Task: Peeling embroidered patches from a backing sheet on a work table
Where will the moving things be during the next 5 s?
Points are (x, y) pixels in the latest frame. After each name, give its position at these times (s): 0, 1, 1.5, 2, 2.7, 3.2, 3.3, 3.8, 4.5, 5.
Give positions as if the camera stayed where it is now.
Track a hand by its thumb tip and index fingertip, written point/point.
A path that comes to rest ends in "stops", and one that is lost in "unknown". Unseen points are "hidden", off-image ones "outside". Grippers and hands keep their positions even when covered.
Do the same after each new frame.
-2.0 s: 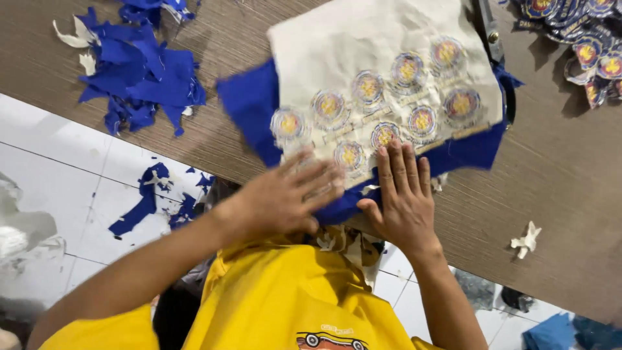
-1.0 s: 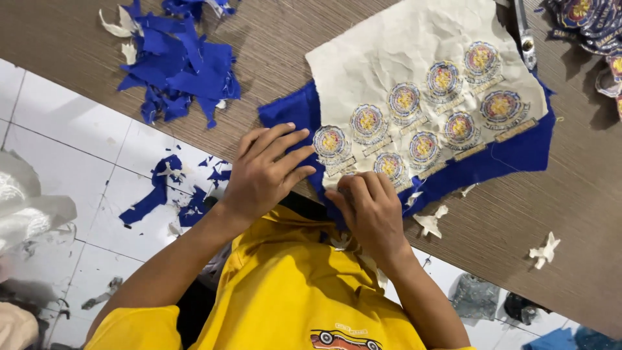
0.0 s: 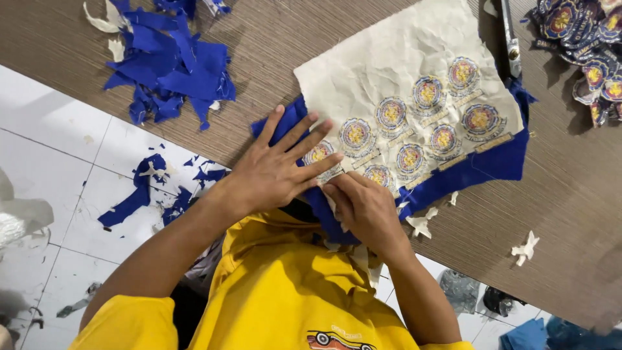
blue embroidered fabric with white backing sheet: (397, 121) (405, 115) (405, 112) (405, 112) (406, 111) (405, 111) (405, 112) (405, 112) (400, 110) (406, 111)
left hand: (324, 178)/(344, 155) (344, 160)/(360, 122) (341, 156)/(360, 118) (341, 193)/(361, 119) (338, 194)/(361, 118) (334, 192)/(360, 120) (333, 193)/(360, 120) (334, 183)/(360, 120) (332, 184)/(356, 115) (342, 184)/(356, 123)
right hand: (327, 187)/(332, 193) (356, 191)/(342, 180) (352, 191)/(343, 177) (351, 194)/(349, 182) (346, 193)/(342, 184) (347, 195)/(342, 186) (348, 195)/(342, 186) (343, 193)/(345, 188) (371, 219)/(356, 215) (375, 196)/(374, 188)

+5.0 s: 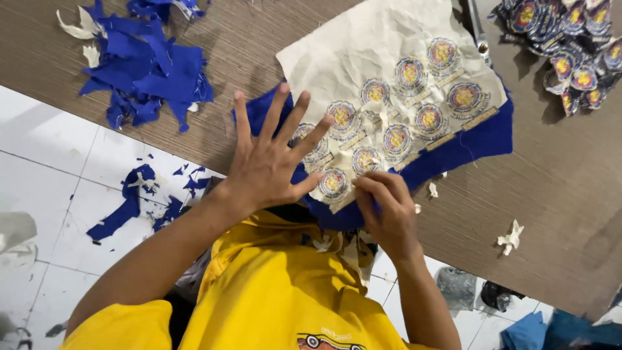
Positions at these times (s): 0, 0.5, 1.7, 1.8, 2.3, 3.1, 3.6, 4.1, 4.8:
blue embroidered fabric with white backing sheet: (381, 104) (379, 102) (372, 93) (371, 91) (373, 94) (371, 86) (368, 87) (365, 79) (363, 75)
left hand: (323, 179)/(333, 117) (316, 183)/(326, 121) (336, 135)/(348, 94) (336, 137)/(349, 97) (345, 184)/(356, 105) (335, 138)/(334, 79) (334, 134)/(334, 77) (332, 124)/(331, 72) (329, 116)/(334, 65)
right hand: (356, 189)/(355, 181) (347, 162)/(343, 170) (440, 103)/(440, 93) (431, 108)/(432, 82) (420, 145)/(422, 158) (332, 152)/(330, 140) (330, 160)/(335, 165) (331, 150)/(326, 144) (322, 251)/(345, 248)

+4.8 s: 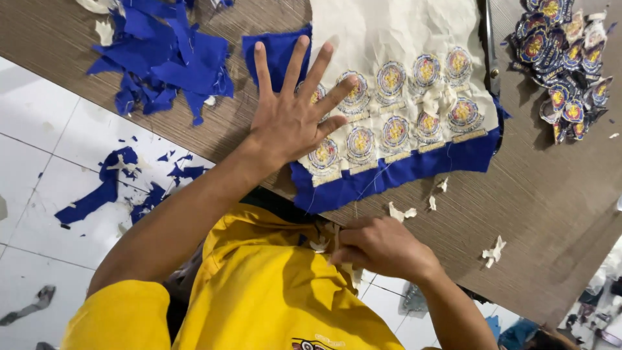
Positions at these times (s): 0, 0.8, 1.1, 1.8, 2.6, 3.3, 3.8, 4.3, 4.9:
blue embroidered fabric with white backing sheet: (389, 88) (390, 84) (394, 83) (391, 84) (391, 84) (391, 85) (391, 83) (397, 81) (401, 84)
left hand: (350, 125)/(360, 75) (349, 140)/(365, 97) (351, 139)/(367, 97) (349, 140)/(364, 96) (349, 141)/(366, 99) (352, 137)/(366, 94) (350, 136)/(366, 93) (356, 131)/(372, 90) (357, 132)/(371, 87)
right hand: (329, 258)/(350, 256) (327, 220)/(322, 225) (354, 174)/(352, 164) (316, 263)/(342, 261) (318, 177)/(318, 174) (287, 266)/(304, 265) (318, 164)/(319, 171) (304, 238)/(314, 237) (354, 173)/(353, 165)

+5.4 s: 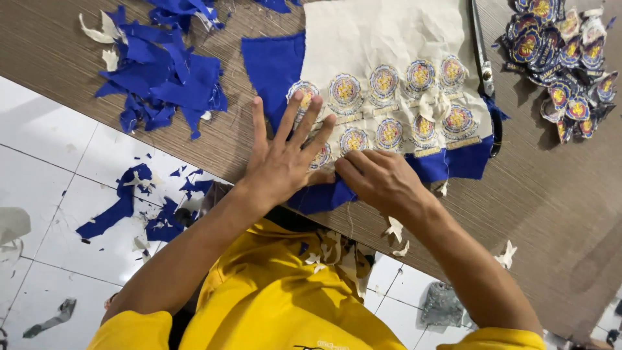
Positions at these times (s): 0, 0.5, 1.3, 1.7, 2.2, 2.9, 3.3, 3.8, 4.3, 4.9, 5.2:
blue embroidered fabric with white backing sheet: (381, 92) (383, 96) (381, 96) (383, 97) (383, 99) (390, 103) (394, 111) (387, 123) (378, 123) stops
left hand: (338, 172)/(337, 115) (336, 177)/(338, 115) (333, 191)/(337, 110) (312, 185)/(355, 141) (329, 196)/(354, 133) (341, 197)/(337, 113) (330, 165)/(343, 124) (311, 162)/(319, 133) (293, 179)/(316, 139) (297, 177)/(299, 134) (322, 219)/(297, 134)
right hand: (345, 171)/(339, 169) (338, 173)/(328, 171) (351, 155)/(347, 155) (337, 167)/(337, 163) (399, 199)/(407, 201) (343, 199)/(349, 153) (348, 199)/(353, 161) (337, 191)/(343, 172) (315, 182)/(316, 175) (298, 195)/(312, 193) (343, 156)/(345, 153)

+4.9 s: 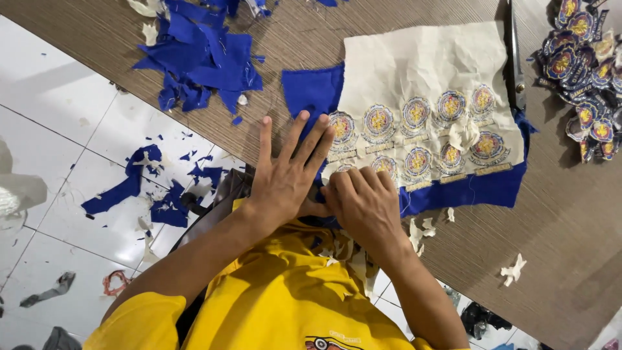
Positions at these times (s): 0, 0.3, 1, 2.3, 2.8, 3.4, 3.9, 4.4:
blue embroidered fabric with white backing sheet: (413, 121) (413, 122) (419, 122) (416, 121) (409, 119) (391, 122) (378, 124) (374, 125)
left hand: (328, 171)/(338, 128) (349, 214)/(333, 127) (350, 209)/(335, 127) (382, 206)/(391, 121) (369, 204)/(389, 121) (364, 211)/(390, 137) (394, 205)/(402, 129) (397, 205)/(415, 130)
right hand: (324, 189)/(338, 188) (376, 154)/(377, 151) (413, 137)/(415, 144) (375, 155)/(403, 160) (557, 131)/(567, 139) (509, 176)/(512, 164) (392, 157)/(406, 160) (470, 162)/(481, 160)

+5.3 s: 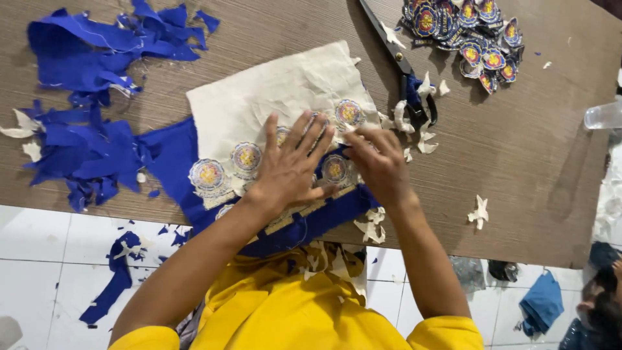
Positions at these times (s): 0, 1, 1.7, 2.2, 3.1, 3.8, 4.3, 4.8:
blue embroidered fabric with white backing sheet: (277, 146) (272, 149) (266, 155) (268, 156) (264, 152) (268, 152) stops
left hand: (336, 189)/(332, 129) (361, 192)/(354, 128) (349, 187)/(363, 159) (341, 169)/(360, 147) (335, 159)/(348, 138) (347, 154)/(345, 131) (347, 152)/(345, 130) (350, 156)/(346, 126)
right hand: (344, 149)/(345, 135) (361, 140)/(369, 141) (367, 187)/(366, 177) (384, 231)/(369, 220) (335, 168)/(337, 167) (347, 171)/(343, 173) (343, 183)/(343, 182) (347, 176)/(341, 175)

